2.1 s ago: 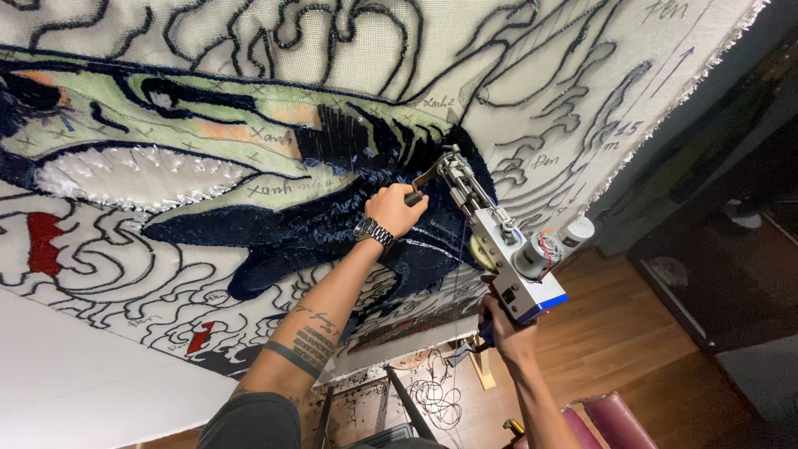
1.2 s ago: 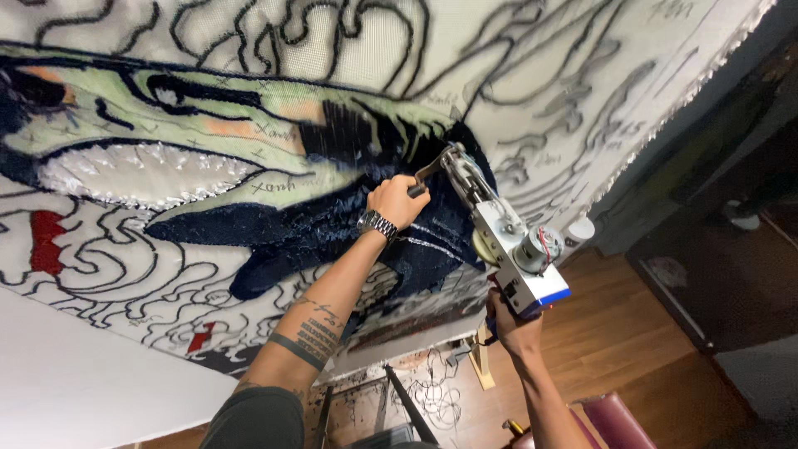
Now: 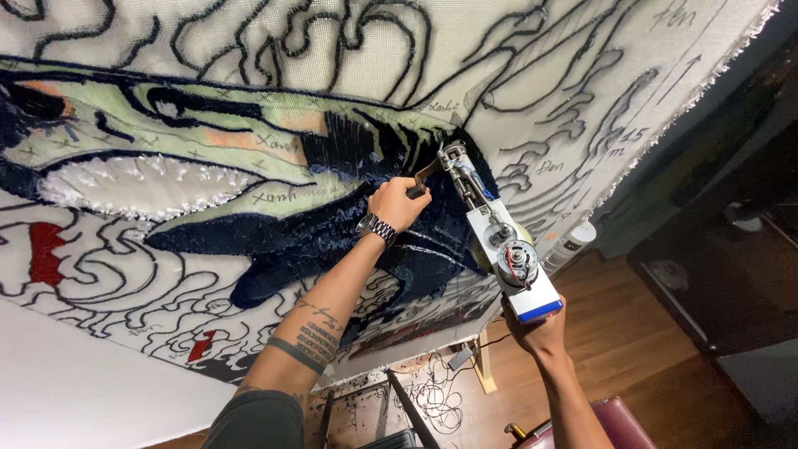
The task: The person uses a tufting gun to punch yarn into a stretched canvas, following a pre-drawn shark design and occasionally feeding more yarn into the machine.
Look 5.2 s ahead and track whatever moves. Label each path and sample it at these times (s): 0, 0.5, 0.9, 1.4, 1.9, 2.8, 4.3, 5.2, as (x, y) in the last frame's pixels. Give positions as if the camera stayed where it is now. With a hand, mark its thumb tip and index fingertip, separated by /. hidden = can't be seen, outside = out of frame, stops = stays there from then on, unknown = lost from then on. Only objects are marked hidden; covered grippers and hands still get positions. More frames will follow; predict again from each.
silver and blue tufting gun: (501, 243) (499, 239) (499, 237) (498, 235) (494, 232) (500, 228) (586, 260) (588, 273)
left hand: (430, 194)/(423, 200) (427, 189)/(421, 194) (427, 189)/(422, 190) (427, 187)/(421, 189) (423, 184)/(417, 190) (432, 184)/(425, 190) (442, 169)/(434, 162) (436, 138)/(419, 148)
right hand: (504, 303)/(513, 296) (508, 303)/(520, 300) (514, 301)/(525, 300) (521, 293)/(531, 292) (515, 286)/(530, 288) (513, 289)/(522, 286) (565, 313)/(572, 325) (569, 329)/(576, 347)

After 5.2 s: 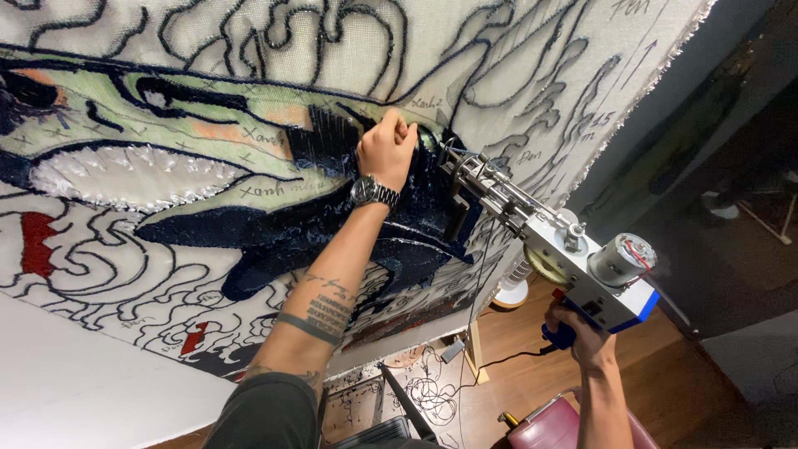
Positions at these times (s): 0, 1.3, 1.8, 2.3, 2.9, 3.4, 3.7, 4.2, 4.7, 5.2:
silver and blue tufting gun: (564, 252) (551, 249) (546, 248) (540, 243) (522, 242) (500, 232) (479, 236) (490, 231) stops
left hand: (417, 127)/(401, 137) (481, 246)/(482, 241) (482, 249)/(485, 239) (480, 247)/(481, 237) (475, 236)/(475, 227) (449, 223)/(445, 212) (437, 213)/(433, 206) (437, 211)/(431, 204) (440, 213)/(430, 197) (445, 214)/(433, 195)
right hand: (547, 306)/(553, 322) (536, 304)/(544, 323) (537, 308)/(537, 302) (533, 304)/(534, 297) (515, 297)/(515, 297) (489, 288)/(489, 289) (494, 292)/(499, 285) (478, 282)/(482, 293) (472, 285)/(469, 294) (473, 288)/(469, 298)

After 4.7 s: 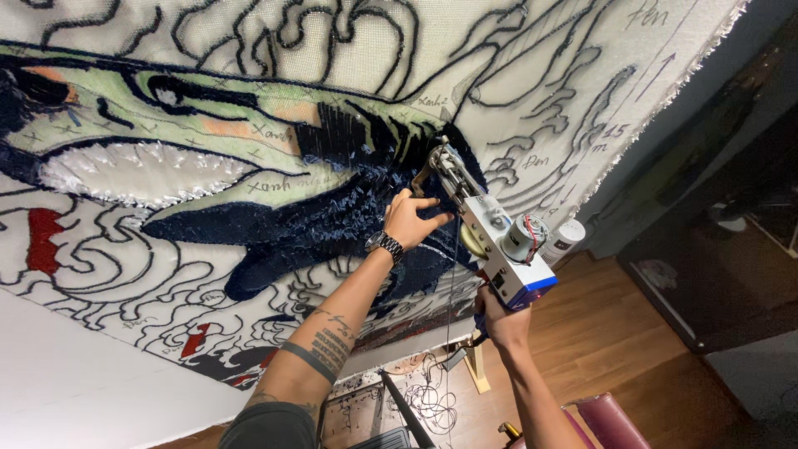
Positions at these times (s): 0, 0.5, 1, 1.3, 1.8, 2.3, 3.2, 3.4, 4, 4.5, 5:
silver and blue tufting gun: (496, 233) (498, 234) (494, 237) (491, 234) (491, 233) (487, 230) (484, 225) stops
left hand: (448, 218)/(437, 202) (453, 219)/(441, 200) (454, 222)/(442, 202) (453, 220)/(440, 201) (452, 217)/(439, 198) (449, 213)/(437, 195) (445, 207)/(434, 188) (441, 205)/(432, 184) stops
right hand: (480, 291)/(476, 300) (480, 294)/(476, 303) (492, 288)/(501, 282) (501, 294)/(512, 295) (504, 294)/(516, 293) (506, 291)/(517, 287) (508, 284)/(519, 281) (501, 285)/(516, 276) (504, 273)/(516, 270) (497, 268)/(511, 261) (510, 268)/(523, 264)

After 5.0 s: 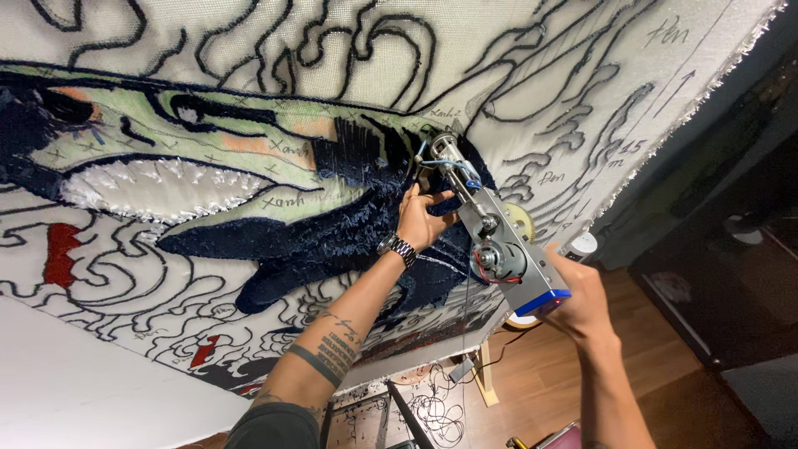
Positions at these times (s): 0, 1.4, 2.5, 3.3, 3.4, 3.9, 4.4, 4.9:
silver and blue tufting gun: (497, 234) (515, 234) (589, 269) (566, 272) (561, 272) (553, 269) (546, 267) (500, 261)
left hand: (455, 216)/(449, 193) (468, 214)/(456, 199) (508, 245)/(508, 242) (428, 148)/(411, 183) (429, 148)/(414, 178) stops
right hand: (526, 285)/(539, 281) (526, 292)/(534, 286) (572, 336)/(570, 335) (561, 334)/(562, 322) (551, 331)/(557, 326) (545, 331)/(545, 329) (540, 328)/(541, 325) (516, 322)/(525, 302)

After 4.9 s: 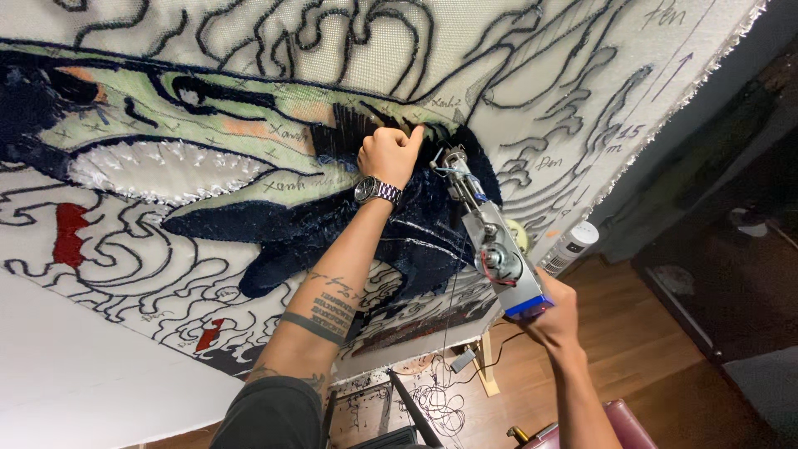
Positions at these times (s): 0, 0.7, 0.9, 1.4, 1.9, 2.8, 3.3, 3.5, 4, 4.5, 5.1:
silver and blue tufting gun: (496, 243) (514, 234) (492, 240) (517, 235) (507, 234) (504, 228) (501, 228) (500, 226) (499, 223) stops
left hand: (421, 131)/(410, 157) (466, 216)/(456, 201) (463, 215)/(456, 202) (443, 194)/(428, 212) (437, 190)/(420, 205) (435, 183)/(420, 198) (436, 185)/(421, 198) (435, 184)/(418, 199) (432, 180)/(416, 194) stops
right hand: (511, 303)/(520, 284) (514, 285)/(514, 291) (510, 302)/(517, 290) (509, 288)/(509, 296) (505, 288)/(518, 271) (508, 290)/(522, 288) (522, 288)/(533, 287) (523, 285)/(534, 285) (521, 282)/(531, 283) (519, 279)/(529, 277) (520, 278)/(529, 270)

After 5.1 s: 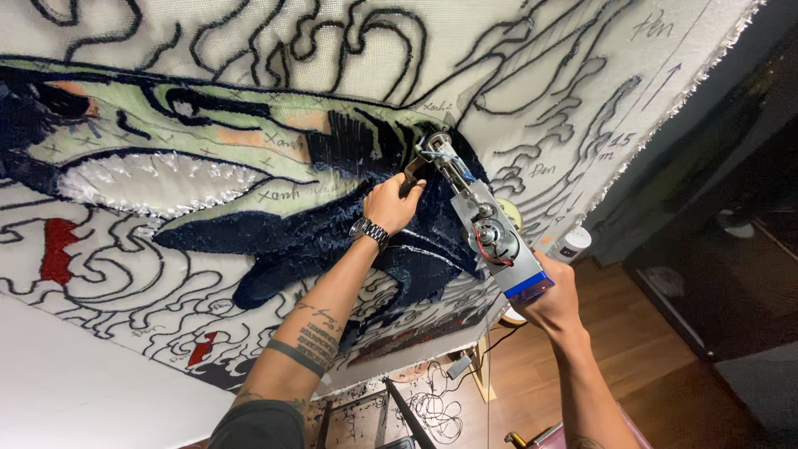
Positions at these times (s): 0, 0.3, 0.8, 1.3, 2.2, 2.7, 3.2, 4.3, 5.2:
silver and blue tufting gun: (490, 226) (488, 224) (486, 225) (557, 234) (575, 257) (573, 259) (560, 259) (505, 247) (500, 242)
left hand: (425, 185)/(407, 199) (421, 182)/(404, 198) (420, 181)/(404, 198) (484, 224)/(488, 211) (511, 251)/(496, 231) (498, 251)/(493, 250) (496, 256)/(485, 248) (463, 233)/(451, 228) (448, 221)/(433, 209)
right hand: (515, 284)/(524, 276) (515, 283)/(524, 276) (513, 280)/(522, 273) (542, 293)/(544, 292) (565, 320)/(569, 330) (567, 331)/(567, 325) (548, 328)/(549, 336) (512, 311)/(515, 308) (495, 306)/(502, 296)

